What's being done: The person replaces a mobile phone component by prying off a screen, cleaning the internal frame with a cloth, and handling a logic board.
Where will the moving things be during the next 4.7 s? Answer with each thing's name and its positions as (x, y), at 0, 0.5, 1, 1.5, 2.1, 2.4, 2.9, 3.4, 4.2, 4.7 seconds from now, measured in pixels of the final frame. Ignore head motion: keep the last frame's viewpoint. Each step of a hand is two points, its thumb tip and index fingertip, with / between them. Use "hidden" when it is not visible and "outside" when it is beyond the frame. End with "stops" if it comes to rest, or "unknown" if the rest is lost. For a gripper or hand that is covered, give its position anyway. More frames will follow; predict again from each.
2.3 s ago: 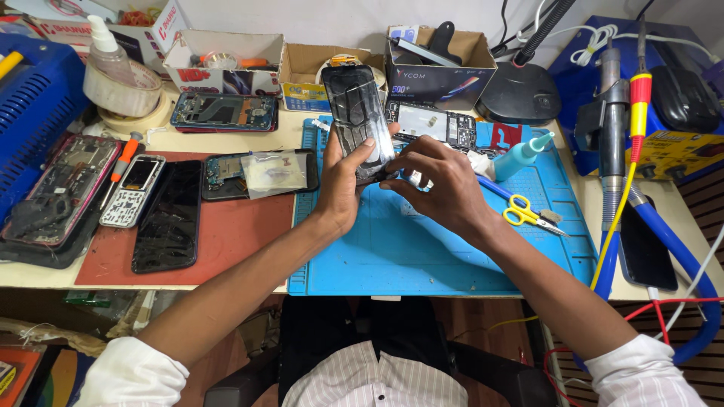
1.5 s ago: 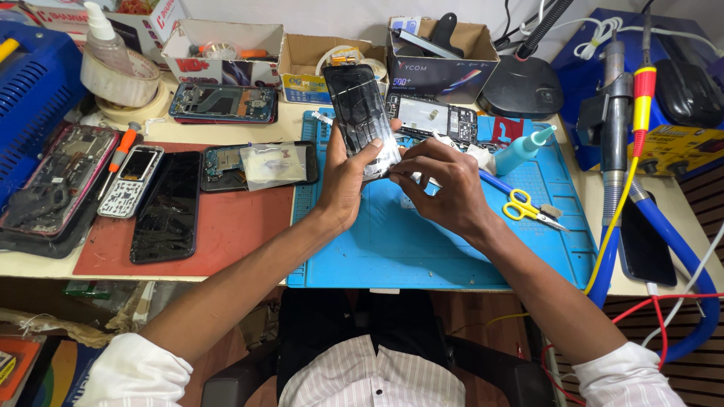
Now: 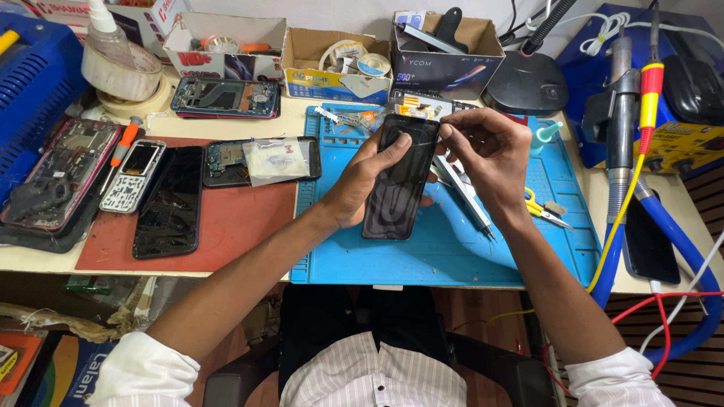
black phone display panel with orange flex cable: (399, 177) (402, 184) (391, 187) (392, 192) (393, 189) (391, 186) (384, 175) (387, 177) (382, 171) (369, 154)
strip of clear adhesive tape: hidden hidden hidden hidden hidden hidden (411, 146) (410, 148) (404, 149) (392, 177)
left hand: (404, 138)/(424, 125) (417, 148)/(429, 129) (407, 143)/(428, 135) (407, 140)/(429, 157) (400, 131)/(432, 163) (390, 124)/(428, 151) (372, 113)/(418, 132) (375, 111)/(417, 129) (366, 105)/(413, 122) (336, 96)/(393, 108)
right hand: (443, 130)/(444, 124) (443, 131)/(450, 128) (439, 141)/(441, 131) (436, 147)/(443, 139) (441, 149)/(443, 136) (441, 153)/(441, 140) (426, 163)/(426, 157) (412, 150)/(428, 116) (412, 154)/(417, 150) (401, 200)/(405, 198)

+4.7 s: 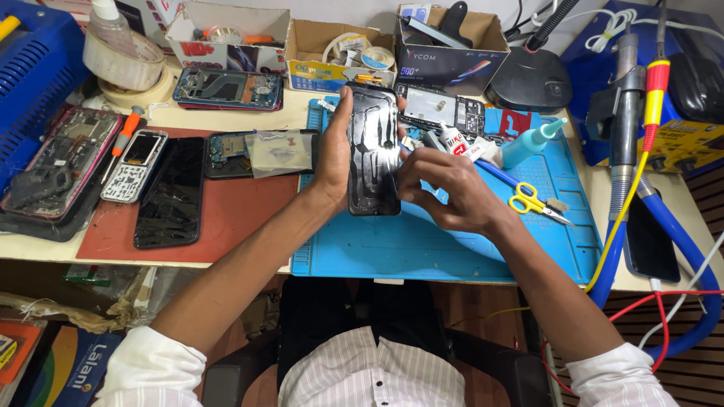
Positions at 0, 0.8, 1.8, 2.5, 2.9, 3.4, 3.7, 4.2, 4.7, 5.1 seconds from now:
black phone display panel with orange flex cable: (373, 149) (349, 131) (378, 140) (391, 165) (398, 181) (398, 184) (402, 187) (406, 175) (413, 156) (412, 160)
strip of clear adhesive tape: (397, 172) (396, 199) (422, 161) (427, 212) stops
left hand: (341, 89)/(399, 102) (299, 78)/(355, 73) (338, 80)/(398, 84) (397, 119)/(401, 113) (403, 126)/(402, 133) (402, 123)/(394, 147) (413, 140)/(412, 143) (413, 143)/(405, 147) (407, 132)/(397, 145) (406, 135)/(408, 124)
right hand: (405, 196)/(409, 193) (449, 269)/(458, 262) (431, 149)/(454, 117) (440, 119)/(432, 119) (424, 137)/(425, 139) (432, 129)/(426, 138) (426, 137)/(433, 148) (425, 137)/(443, 152) (440, 133)/(441, 143) (448, 121)/(435, 128)

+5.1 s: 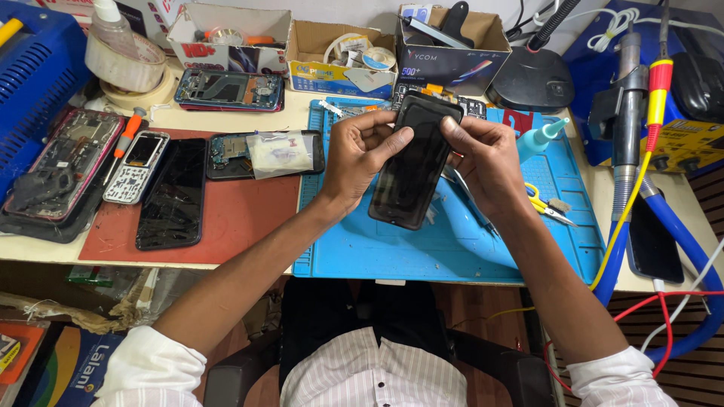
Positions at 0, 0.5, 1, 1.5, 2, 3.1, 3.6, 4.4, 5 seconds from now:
black phone display panel with orange flex cable: (415, 161) (415, 166) (414, 168) (412, 170) (410, 181) (421, 155) (419, 148) (423, 140) (420, 139)
left hand: (409, 136)/(411, 124) (418, 142)/(409, 125) (419, 143)/(411, 126) (413, 138)/(408, 137) (419, 144)/(415, 146) (418, 147)/(409, 150) (416, 145)/(393, 158) (402, 124)/(407, 147) (406, 146)/(395, 152)
right hand: (451, 122)/(438, 129) (446, 124)/(445, 101) (447, 124)/(446, 105) (442, 132)/(476, 77) (439, 133)/(460, 93) (440, 140)/(464, 97) (438, 152)/(452, 105) (447, 138)/(472, 103) (443, 140)/(468, 106)

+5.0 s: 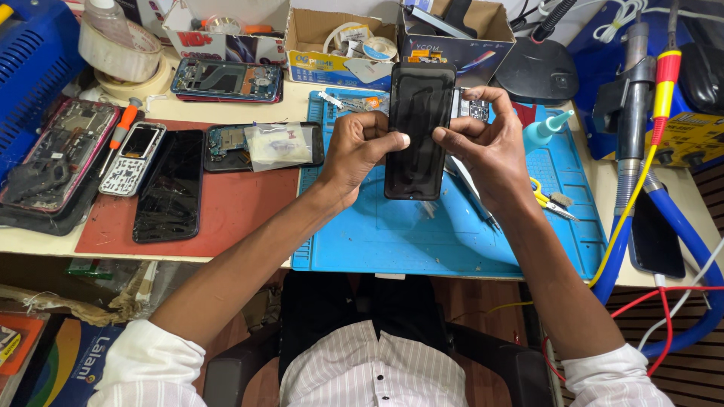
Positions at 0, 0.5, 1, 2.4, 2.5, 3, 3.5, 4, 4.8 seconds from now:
black phone display panel with orange flex cable: (419, 132) (417, 131) (429, 121) (423, 101) (423, 99) (429, 93) (399, 112) (369, 151) (391, 136)
left hand: (405, 140)/(394, 145) (405, 141)/(397, 138) (417, 139)/(416, 134) (397, 114)/(413, 137) (402, 118)/(408, 142) (412, 147)/(410, 133) (332, 81)/(394, 93) (306, 99)/(362, 99) (324, 93)/(376, 112)
right hand: (442, 133)/(467, 98) (439, 136)/(462, 101) (440, 134)/(467, 97) (425, 151)/(442, 102) (425, 151)/(444, 100) (427, 150)/(449, 103) (414, 167)/(426, 139) (409, 187)/(404, 163) (408, 189)/(410, 161)

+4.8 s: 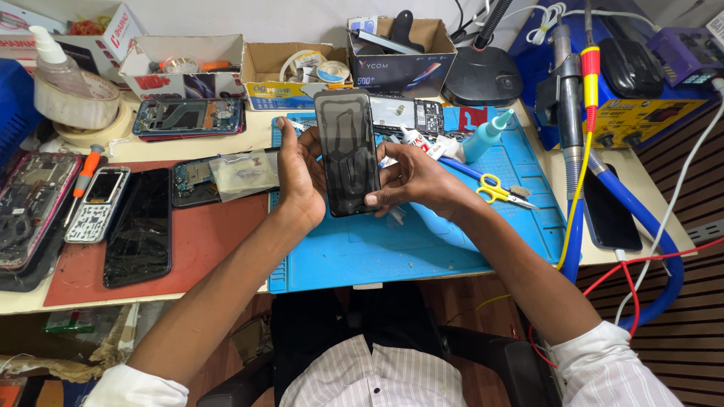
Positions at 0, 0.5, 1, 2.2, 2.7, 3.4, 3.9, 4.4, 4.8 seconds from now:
black phone display panel with orange flex cable: (347, 154) (341, 161) (339, 148) (364, 185) (355, 195) (351, 182) (349, 181) (354, 179) (356, 181)
left hand: (278, 120)/(332, 132) (278, 117)/(321, 114) (230, 104)/(257, 117) (366, 151)/(376, 168) (365, 141)/(395, 185) (334, 126)/(385, 168) (331, 127)/(381, 164) (351, 150)/(368, 146) (343, 138)/(368, 150)
right hand: (368, 202)/(368, 175) (380, 189)/(369, 168) (380, 172)/(370, 157) (392, 144)/(382, 141) (382, 145)/(373, 144) (400, 131)/(386, 157) (396, 131)/(386, 156) (392, 142)/(388, 148) (391, 144)/(387, 150)

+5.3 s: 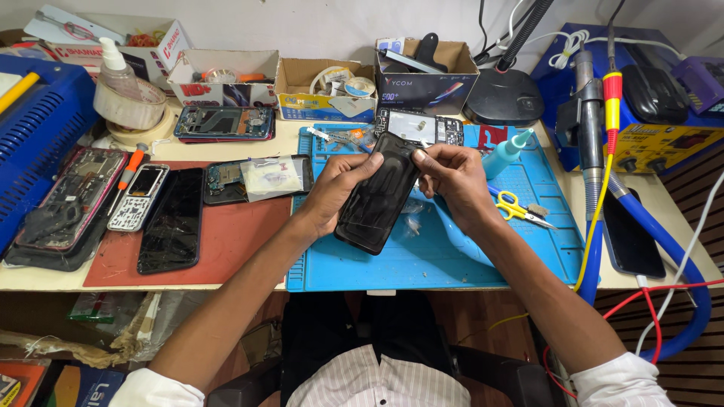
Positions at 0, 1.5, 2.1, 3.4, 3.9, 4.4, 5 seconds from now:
black phone display panel with orange flex cable: (380, 193) (382, 185) (384, 167) (279, 185) (283, 194) stops
left hand: (378, 154)/(392, 173) (375, 159)/(384, 158) (372, 161)/(374, 154) (283, 174)/(257, 172) (284, 175)/(259, 171) (189, 201)/(142, 189) (335, 185)/(328, 163)
right hand: (417, 155)/(415, 167) (400, 176)/(399, 179) (398, 184)/(396, 182) (387, 191)/(378, 188) (394, 175)/(388, 177) (389, 187)/(383, 180) (478, 126)/(460, 139)

